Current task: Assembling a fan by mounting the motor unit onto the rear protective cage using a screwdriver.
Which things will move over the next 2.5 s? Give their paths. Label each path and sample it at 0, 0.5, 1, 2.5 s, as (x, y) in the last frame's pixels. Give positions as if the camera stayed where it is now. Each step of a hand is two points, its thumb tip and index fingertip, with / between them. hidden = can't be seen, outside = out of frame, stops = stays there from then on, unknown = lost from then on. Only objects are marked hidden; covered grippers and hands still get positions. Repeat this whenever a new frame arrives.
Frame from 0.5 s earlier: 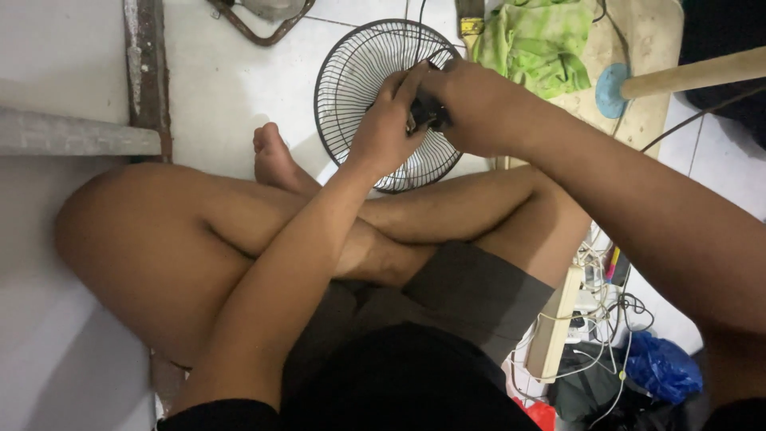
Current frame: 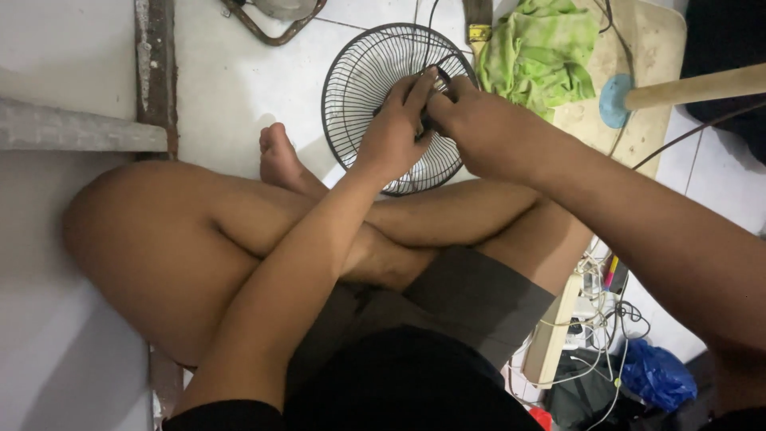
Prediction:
black fan motor unit: (431, 110) (436, 109) (435, 110) (446, 96)
left hand: (427, 136)/(432, 72) (425, 135)/(431, 71) (422, 138)/(431, 71) (430, 129)/(438, 112)
right hand: (463, 135)/(438, 110) (458, 144)/(465, 108) (454, 111)/(480, 101) (468, 179)/(466, 161)

